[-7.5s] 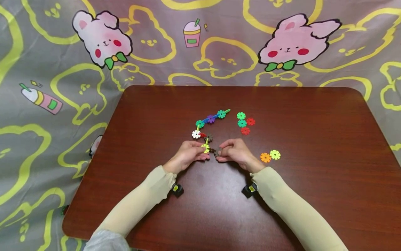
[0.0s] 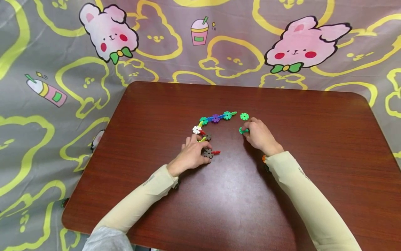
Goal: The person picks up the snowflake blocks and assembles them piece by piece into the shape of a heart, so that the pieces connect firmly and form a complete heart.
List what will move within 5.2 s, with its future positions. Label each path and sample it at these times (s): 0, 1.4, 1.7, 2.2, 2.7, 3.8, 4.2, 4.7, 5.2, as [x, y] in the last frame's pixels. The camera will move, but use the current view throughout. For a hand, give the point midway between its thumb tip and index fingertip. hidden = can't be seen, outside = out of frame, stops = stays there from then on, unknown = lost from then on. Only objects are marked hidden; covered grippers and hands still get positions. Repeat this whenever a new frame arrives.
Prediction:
teal snowflake block: [243, 130] [225, 150] [224, 151] [223, 151] [221, 152] stops
red snowflake block: [254, 122] [254, 122] [254, 122] [254, 122] [254, 122] [254, 122] [252, 124] [249, 130] [238, 140]
right hand: [244, 133] [226, 150] [225, 150] [225, 150] [223, 151] [239, 134] [251, 124] [249, 130] [238, 143]

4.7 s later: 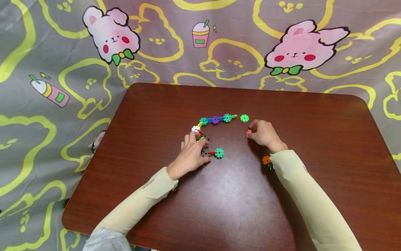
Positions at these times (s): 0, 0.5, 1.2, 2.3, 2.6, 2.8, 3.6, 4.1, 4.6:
red snowflake block: [249, 132] [238, 141] [229, 149] [226, 150] [225, 151] stops
green snowflake block: [244, 118] [244, 118] [244, 118] [244, 118] [244, 118] [244, 118] [245, 124] [248, 130] [248, 134]
right hand: [249, 132] [238, 144] [227, 154] [223, 154] [225, 152] [232, 144] [244, 127] [247, 131] [246, 136]

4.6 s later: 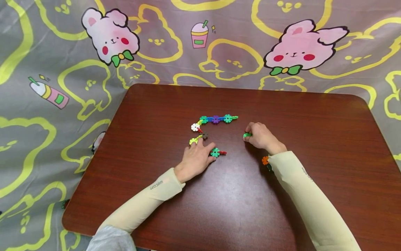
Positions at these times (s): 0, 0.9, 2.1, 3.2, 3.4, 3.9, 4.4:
red snowflake block: [223, 153] [222, 152] [225, 144] hidden hidden hidden hidden
green snowflake block: [247, 135] [244, 140] [230, 146] [220, 150] stops
right hand: [246, 136] [241, 143] [227, 148] [220, 151] stops

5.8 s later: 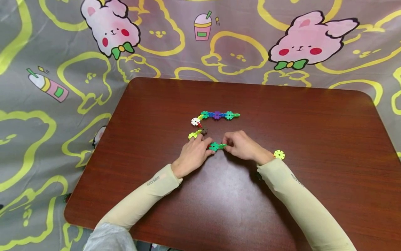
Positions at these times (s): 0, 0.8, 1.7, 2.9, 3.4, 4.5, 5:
red snowflake block: hidden hidden hidden [232, 138] [235, 140] [229, 146] [227, 145]
right hand: [225, 147] [225, 147] [221, 148] [231, 138] [235, 139] [230, 144] [229, 144]

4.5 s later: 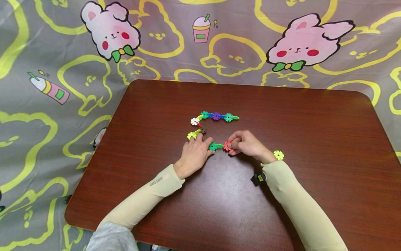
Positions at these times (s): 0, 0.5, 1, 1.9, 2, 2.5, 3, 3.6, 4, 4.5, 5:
orange snowflake block: [269, 157] [269, 157] [269, 157] [269, 157] [269, 157] [269, 157] [264, 154] [235, 145] [231, 144] [228, 144] [226, 145]
right hand: [229, 145] [228, 145] [226, 146] [245, 136] [253, 138] [268, 157] [264, 156] [236, 146] [231, 145] [228, 146] [228, 147]

